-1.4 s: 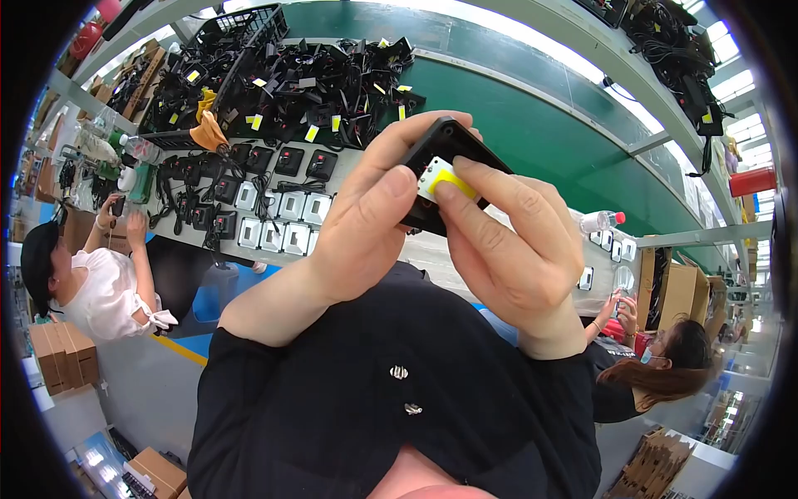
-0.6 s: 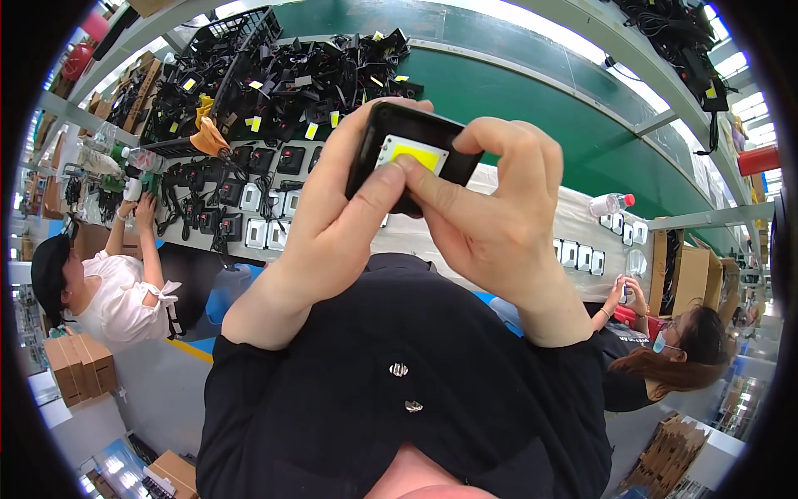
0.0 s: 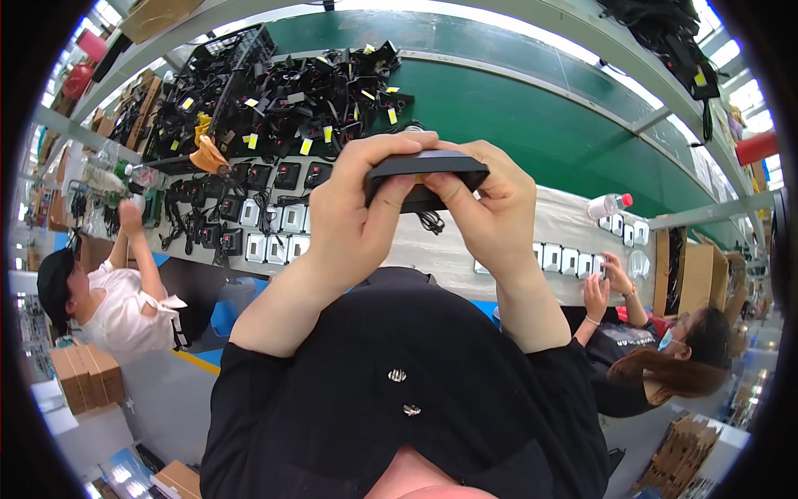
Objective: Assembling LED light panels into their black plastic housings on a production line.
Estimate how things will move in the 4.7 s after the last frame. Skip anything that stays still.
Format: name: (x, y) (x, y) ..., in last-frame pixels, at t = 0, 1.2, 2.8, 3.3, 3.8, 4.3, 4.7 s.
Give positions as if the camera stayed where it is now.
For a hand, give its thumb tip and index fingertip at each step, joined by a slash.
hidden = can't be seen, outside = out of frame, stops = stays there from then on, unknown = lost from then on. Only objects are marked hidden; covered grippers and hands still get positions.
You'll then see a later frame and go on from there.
black housing with wired LED panel: hidden (384, 105) (383, 274) (333, 215) (332, 196) (300, 197) (297, 199)
left hand: (411, 171)/(414, 140) (211, 129)/(214, 121) (345, 320)/(386, 193) (322, 244)/(335, 162) (341, 191)/(340, 146) (262, 226)/(314, 139) (267, 240)/(292, 139)
right hand: (429, 180)/(428, 158) (372, 122)/(381, 126) (352, 190)/(343, 164) (404, 243)/(399, 222) (369, 258)/(358, 229) (323, 221)/(306, 197) (321, 220)/(300, 196)

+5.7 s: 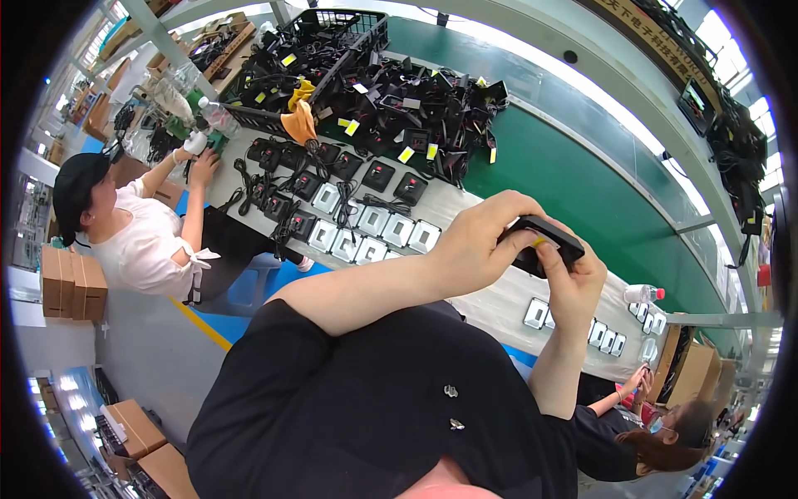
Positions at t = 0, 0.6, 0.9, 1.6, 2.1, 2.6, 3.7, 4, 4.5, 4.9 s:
black housing with wired LED panel: (541, 246) (425, 124) (411, 109) hidden hidden hidden hidden hidden hidden hidden
black housing with wired LED panel: hidden hidden hidden (485, 132) (501, 110) (553, 208) (555, 200) (555, 197) (555, 208) (557, 212)
left hand: (528, 235)/(539, 216) (417, 125)/(411, 102) (397, 94)/(396, 77) (325, 114)/(328, 102) (416, 106)/(424, 99) (545, 197)/(548, 171) (540, 239)/(552, 162) (543, 235)/(554, 159) (536, 253)/(551, 172) (542, 258)/(549, 175)
right hand: (541, 245)/(547, 223) (428, 120)/(436, 96) (431, 131)/(439, 109) (473, 134)/(488, 129) (514, 136)/(516, 125) (589, 237)/(604, 215) (548, 225)/(562, 203) (556, 225)/(573, 204) (556, 236)/(573, 206) (547, 234)/(567, 211)

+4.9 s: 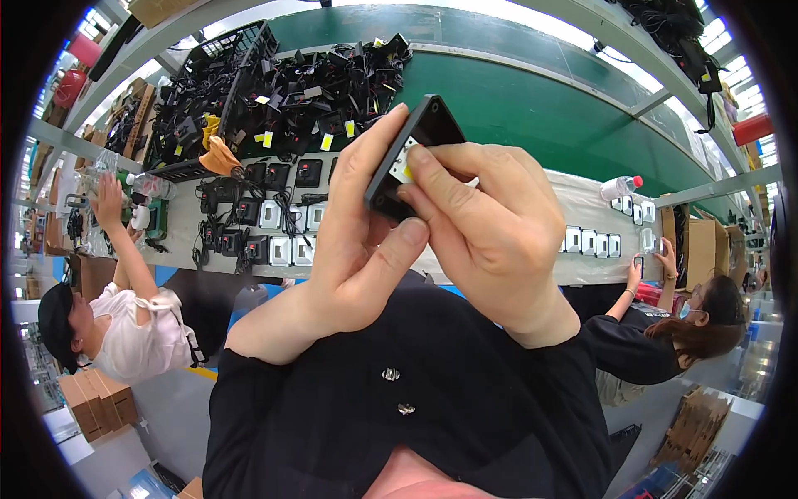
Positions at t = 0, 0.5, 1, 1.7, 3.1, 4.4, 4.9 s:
black housing with wired LED panel: (415, 160) (402, 186) (358, 160) (420, 149) (191, 100) hidden hidden
black housing with wired LED panel: hidden hidden hidden hidden hidden (435, 87) (497, 170)
left hand: (416, 225)/(391, 119) (400, 232)/(390, 127) (352, 160)/(331, 119) (412, 150)/(402, 127) (184, 102)/(182, 100) (386, 66)/(416, 59) (485, 144)/(485, 138)
right hand: (422, 189)/(420, 155) (418, 209)/(409, 177) (411, 195)/(418, 133) (433, 153)/(432, 121) (410, 159)/(407, 147) (459, 92)/(457, 107) (509, 136)/(504, 125)

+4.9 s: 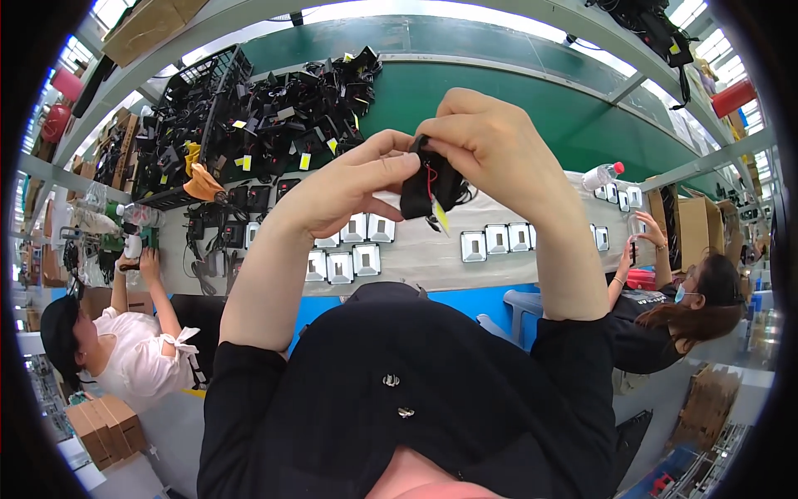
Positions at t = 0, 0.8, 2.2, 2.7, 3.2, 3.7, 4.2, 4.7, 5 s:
black housing with wired LED panel: (431, 178) (386, 179) (362, 203) (367, 222) (368, 223) (359, 206) (360, 181) (180, 122) (151, 143)
left hand: (412, 155)/(422, 148) (390, 177)/(385, 134) (350, 247)/(348, 164) (352, 264)/(341, 176) (356, 271)/(345, 184) (324, 208)/(323, 156) (345, 170)/(337, 149) (176, 133)/(169, 119) (158, 146)/(139, 142)
right hand: (439, 143)/(431, 133) (427, 231)/(429, 214) (380, 230)/(360, 211) (392, 240)/(370, 225) (394, 244)/(368, 230) (387, 223)/(400, 148) (363, 181)/(361, 155) (365, 178)/(361, 162) (335, 145)/(344, 138)

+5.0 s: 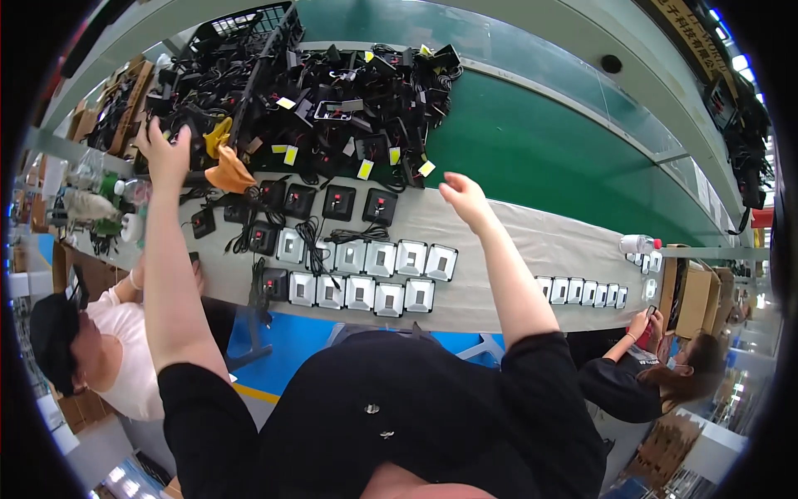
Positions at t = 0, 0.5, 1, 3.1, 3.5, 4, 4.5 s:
black housing with wired LED panel: hidden (459, 128) (610, 243) (605, 409) (596, 410) (599, 424) (606, 441)
left hand: (185, 129)/(156, 118) (296, 202)/(301, 192) (598, 254)/(590, 207) (603, 405)/(603, 386) (591, 409)/(593, 383) (579, 445)/(598, 406) (583, 468)/(604, 421)
right hand: (439, 185)/(445, 174) (464, 131)/(466, 132) (583, 287)/(598, 280) (597, 428)/(612, 426) (610, 418)/(613, 431) (602, 421)/(607, 434) (612, 437)/(619, 450)

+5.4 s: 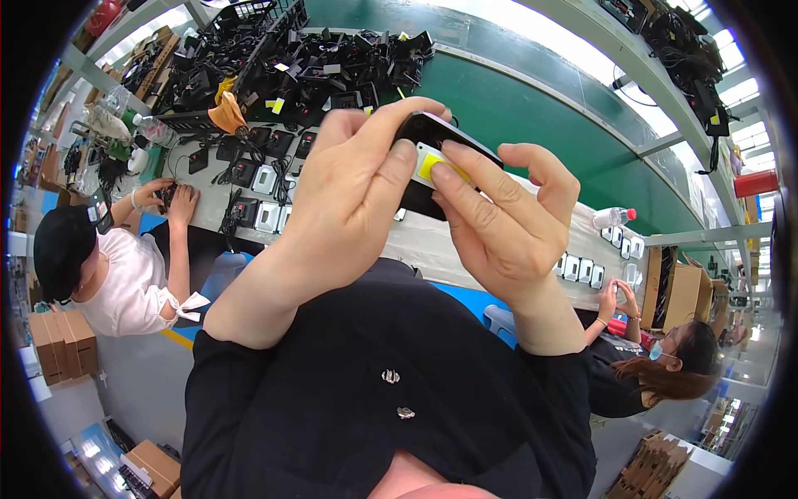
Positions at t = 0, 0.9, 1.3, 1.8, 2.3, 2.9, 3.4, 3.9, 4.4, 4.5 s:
black housing with wired LED panel: (445, 167) (469, 189) (472, 194) (483, 200) (478, 172) (443, 165) (428, 178) (438, 173) (452, 176) (452, 175)
left hand: (399, 144)/(422, 111) (426, 188)/(443, 116) (429, 197)/(443, 125) (434, 199)/(455, 136) (434, 170)/(455, 110) (389, 147)/(421, 113) (435, 156)/(427, 123) (417, 172)/(432, 122) (405, 210)/(444, 130) (412, 216)/(447, 131)
right hand: (447, 194)/(444, 169) (475, 225)/(462, 191) (491, 229)/(473, 197) (494, 239)/(489, 208) (492, 204)/(499, 173) (502, 199)/(501, 184) (513, 231)/(515, 205) (491, 212)/(483, 180) (473, 205)/(468, 178) (472, 207)/(467, 178)

